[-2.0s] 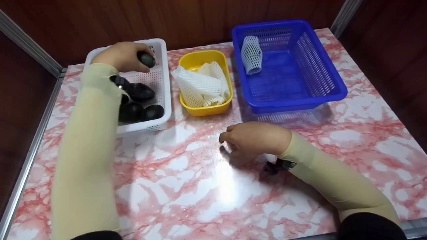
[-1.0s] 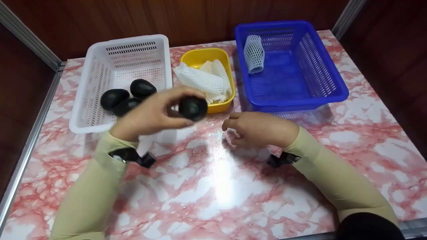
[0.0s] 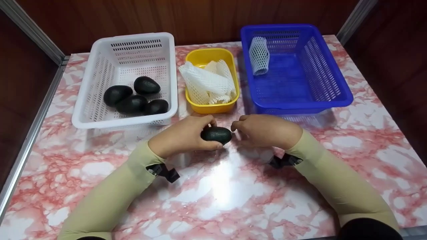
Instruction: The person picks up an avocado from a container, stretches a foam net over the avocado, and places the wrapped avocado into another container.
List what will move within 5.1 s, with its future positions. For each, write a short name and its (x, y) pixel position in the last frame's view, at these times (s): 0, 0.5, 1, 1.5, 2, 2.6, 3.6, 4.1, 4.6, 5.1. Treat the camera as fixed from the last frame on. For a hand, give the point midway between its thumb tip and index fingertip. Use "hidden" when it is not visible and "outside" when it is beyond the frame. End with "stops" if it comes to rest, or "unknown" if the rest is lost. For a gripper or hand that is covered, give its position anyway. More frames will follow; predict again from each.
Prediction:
dark green avocado: (216, 135) (218, 139) (219, 139) (219, 140) (220, 144) (217, 150) stops
white foam net sleeve: (209, 80) (209, 80) (209, 80) (209, 80) (209, 80) (209, 80) (216, 83) (214, 82) (212, 89) (194, 115)
left hand: (221, 137) (223, 140) (223, 141) (226, 138) (227, 141) (223, 148) (210, 79) (205, 79) (203, 86) (184, 118)

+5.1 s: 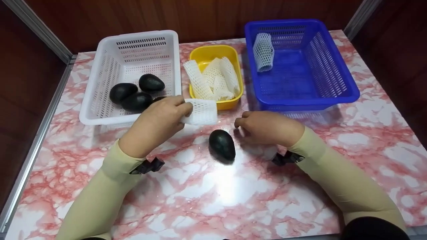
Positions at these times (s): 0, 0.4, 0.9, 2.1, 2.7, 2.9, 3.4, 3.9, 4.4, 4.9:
dark green avocado: (222, 145) (222, 145) (222, 145) (222, 145) (222, 145) (222, 145) (222, 145) (223, 144) (236, 144) (230, 127)
white foam net sleeve: (197, 111) (194, 132) (194, 145) (189, 148) (191, 148) (197, 150) (203, 149) stops
left hand: (187, 115) (184, 132) (184, 150) (196, 141) (193, 143) (202, 143) (210, 143) stops
right hand: (243, 132) (244, 132) (245, 133) (244, 132) (244, 132) (245, 132) (231, 124) (215, 134) (232, 137) (232, 124)

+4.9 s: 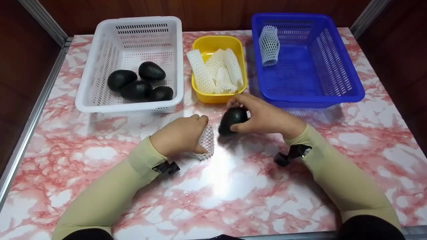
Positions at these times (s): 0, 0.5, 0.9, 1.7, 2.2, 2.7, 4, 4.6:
dark green avocado: (232, 121) (220, 129) (221, 130) (223, 128) (222, 129) (221, 125) stops
white foam net sleeve: (206, 141) (204, 145) (200, 133) (210, 133) (208, 137) (213, 128) (217, 128) (219, 126)
left hand: (210, 137) (209, 136) (215, 125) (214, 134) (222, 134) (228, 123) (226, 131) (219, 133)
right hand: (234, 118) (222, 128) (222, 130) (228, 127) (229, 128) (229, 124) (228, 123) (236, 119)

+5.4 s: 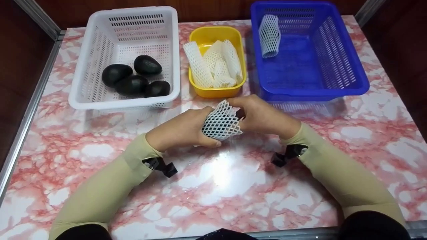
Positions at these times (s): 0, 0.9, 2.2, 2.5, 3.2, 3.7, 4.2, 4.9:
dark green avocado: (219, 124) (218, 131) (224, 121) (233, 103) (246, 78) (243, 80) (225, 112) (226, 110)
white foam net sleeve: (220, 123) (217, 131) (221, 122) (228, 102) (244, 76) (241, 77) (221, 112) (223, 110)
left hand: (223, 130) (226, 135) (192, 146) stops
right hand: (232, 118) (215, 134) (228, 121) (232, 100) (248, 69) (248, 70) (229, 111) (229, 108)

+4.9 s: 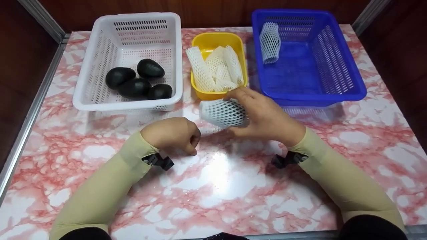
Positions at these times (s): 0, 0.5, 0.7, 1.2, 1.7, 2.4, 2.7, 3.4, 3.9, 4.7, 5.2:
dark green avocado: (228, 113) (275, 33) (299, 19) (295, 38) (290, 46) stops
white foam net sleeve: (224, 113) (274, 31) (299, 17) (295, 38) (290, 46) stops
right hand: (231, 112) (280, 29) (301, 11) (297, 36) (293, 44) (293, 43) (298, 39) (244, 65) (228, 121) (232, 136) (232, 136)

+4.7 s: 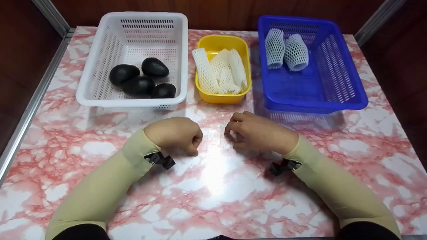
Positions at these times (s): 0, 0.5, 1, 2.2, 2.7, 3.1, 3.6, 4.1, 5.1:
dark green avocado: (123, 74) (123, 74) (123, 74) (123, 74) (130, 72) (130, 72) (130, 71) (125, 62) (214, 88)
left hand: (194, 148) (194, 148) (206, 146) (141, 60) (132, 78) (133, 78) (133, 77) (132, 66) (219, 92)
right hand: (233, 139) (234, 139) (234, 138) (234, 138) (234, 138) (234, 138) (234, 139) (234, 138) (243, 132)

